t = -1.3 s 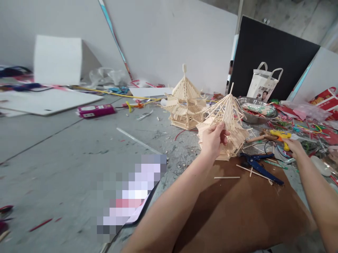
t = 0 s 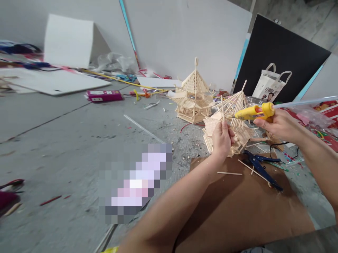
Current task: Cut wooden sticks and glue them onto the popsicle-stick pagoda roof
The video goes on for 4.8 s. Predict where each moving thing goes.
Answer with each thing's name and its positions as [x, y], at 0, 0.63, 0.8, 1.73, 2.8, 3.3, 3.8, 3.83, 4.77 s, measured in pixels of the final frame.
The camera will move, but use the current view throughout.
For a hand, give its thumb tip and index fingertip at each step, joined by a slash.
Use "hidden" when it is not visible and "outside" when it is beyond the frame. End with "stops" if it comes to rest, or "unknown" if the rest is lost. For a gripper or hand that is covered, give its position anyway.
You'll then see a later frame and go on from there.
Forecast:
yellow hot glue gun: [258, 112] [254, 111] [254, 111] [276, 106] [275, 137] [277, 135] [280, 136] stops
thin wooden stick: [222, 109] [225, 109] [226, 109] [230, 110] [232, 113] stops
left hand: [225, 120]/[229, 128] [228, 121]/[231, 129] [228, 121]/[231, 129] [230, 122]/[231, 132] [229, 123]/[231, 132] [230, 122]/[231, 131] [231, 120]/[232, 130] stops
right hand: [254, 122]/[250, 119] [250, 120]/[249, 118] [250, 119]/[250, 118] [275, 109]/[272, 114] [279, 134]/[274, 135] [280, 131]/[274, 133] unknown

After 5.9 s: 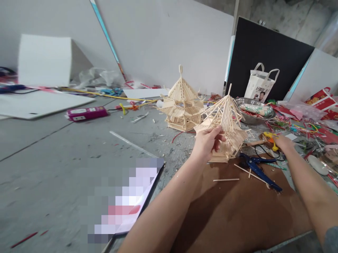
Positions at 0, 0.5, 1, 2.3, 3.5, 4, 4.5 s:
right hand: [272, 136]/[275, 136] [236, 106]/[238, 110] [229, 103]/[235, 103] [223, 104]/[231, 100] stops

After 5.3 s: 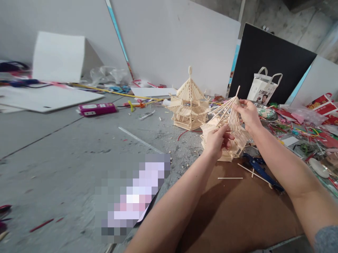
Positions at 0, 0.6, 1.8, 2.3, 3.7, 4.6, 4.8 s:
yellow hot glue gun: hidden hidden hidden [279, 105] [260, 97] stops

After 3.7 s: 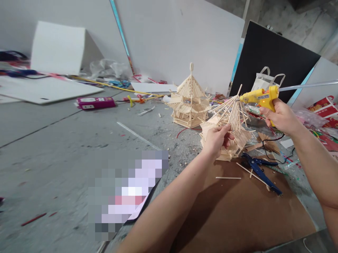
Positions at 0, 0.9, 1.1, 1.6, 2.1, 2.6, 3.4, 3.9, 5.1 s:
yellow hot glue gun: [262, 97] [264, 96] [262, 98] [262, 98] [261, 101] [262, 99] [262, 102] [262, 100] [281, 125]
right hand: [260, 109]/[259, 105] [260, 108]/[261, 104] [259, 109]/[261, 106] [259, 110]/[261, 108] [259, 114]/[260, 111] [259, 110]/[260, 108] [260, 113]/[261, 112] [260, 110]/[260, 109] [283, 131]/[276, 132]

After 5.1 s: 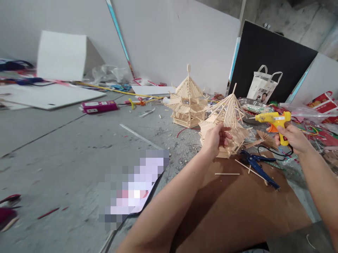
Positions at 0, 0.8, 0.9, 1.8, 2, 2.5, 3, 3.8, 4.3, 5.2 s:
yellow hot glue gun: [276, 121] hidden hidden [275, 145] stops
thin wooden stick: [227, 174] [227, 174] [227, 174] [231, 172] [231, 174] [239, 152] [233, 118] [227, 113] [226, 113] [225, 115]
left hand: [222, 122]/[230, 130] [227, 163]/[227, 171] [226, 165]/[225, 174] [222, 173]/[220, 173] [224, 174]/[222, 174] [227, 159]/[227, 161] [220, 122]/[221, 133] [222, 122]/[226, 131] [221, 122]/[225, 132] [221, 123]/[222, 132]

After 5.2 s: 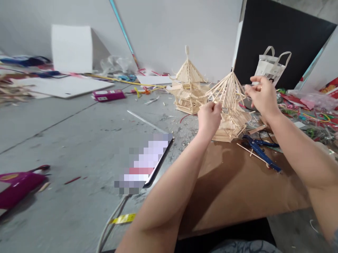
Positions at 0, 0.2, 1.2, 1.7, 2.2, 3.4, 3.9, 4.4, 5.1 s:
thin wooden stick: [222, 93] [235, 83] [247, 136] [251, 134] [245, 138] [237, 153] stops
left hand: [220, 103]/[221, 113] [226, 100]/[227, 111] [237, 135]/[232, 140] [238, 135]/[232, 140] [237, 138]/[231, 140] [221, 103]/[222, 112] [218, 104]/[222, 113] [220, 101]/[224, 112] [222, 102]/[221, 109]
right hand: [245, 86]/[247, 82] [252, 127]/[250, 127] [251, 155]/[250, 157] [262, 131]/[261, 132] [258, 134]/[255, 132] [235, 86]/[238, 92] [235, 87]/[238, 81] [230, 87]/[235, 78] [225, 89]/[237, 78]

